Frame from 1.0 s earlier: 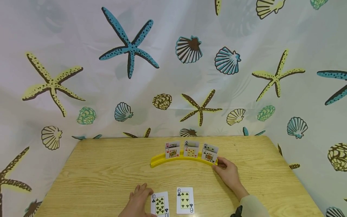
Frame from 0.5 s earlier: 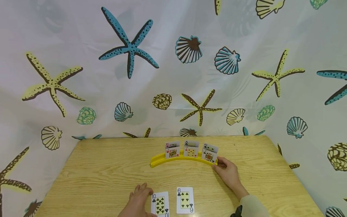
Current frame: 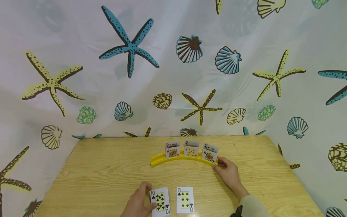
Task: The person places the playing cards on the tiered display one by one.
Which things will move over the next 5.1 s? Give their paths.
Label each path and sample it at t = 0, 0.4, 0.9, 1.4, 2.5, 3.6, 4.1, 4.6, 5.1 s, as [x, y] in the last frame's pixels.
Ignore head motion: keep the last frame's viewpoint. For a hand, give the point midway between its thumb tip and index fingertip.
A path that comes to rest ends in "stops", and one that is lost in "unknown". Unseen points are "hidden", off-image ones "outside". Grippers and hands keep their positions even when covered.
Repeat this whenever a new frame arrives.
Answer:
ten of clubs playing card: [160, 202] [159, 192] [155, 177] [153, 164] [155, 152] stops
left hand: [148, 187] [145, 179] [144, 167] [142, 155] [145, 146] [147, 146] [146, 145] [150, 150] [170, 171]

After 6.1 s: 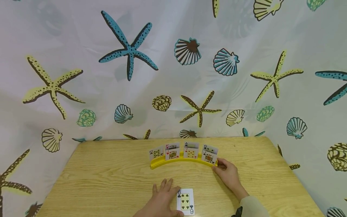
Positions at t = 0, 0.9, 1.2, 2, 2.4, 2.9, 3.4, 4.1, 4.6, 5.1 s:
six of clubs playing card: [185, 201] [185, 201] [185, 201] [184, 202] [186, 201] [179, 189] [168, 177] [159, 165] [158, 160] [158, 159]
left hand: [173, 191] [172, 191] [172, 191] [170, 186] [170, 185] [165, 177] [155, 167] [148, 159] [147, 155] [147, 155]

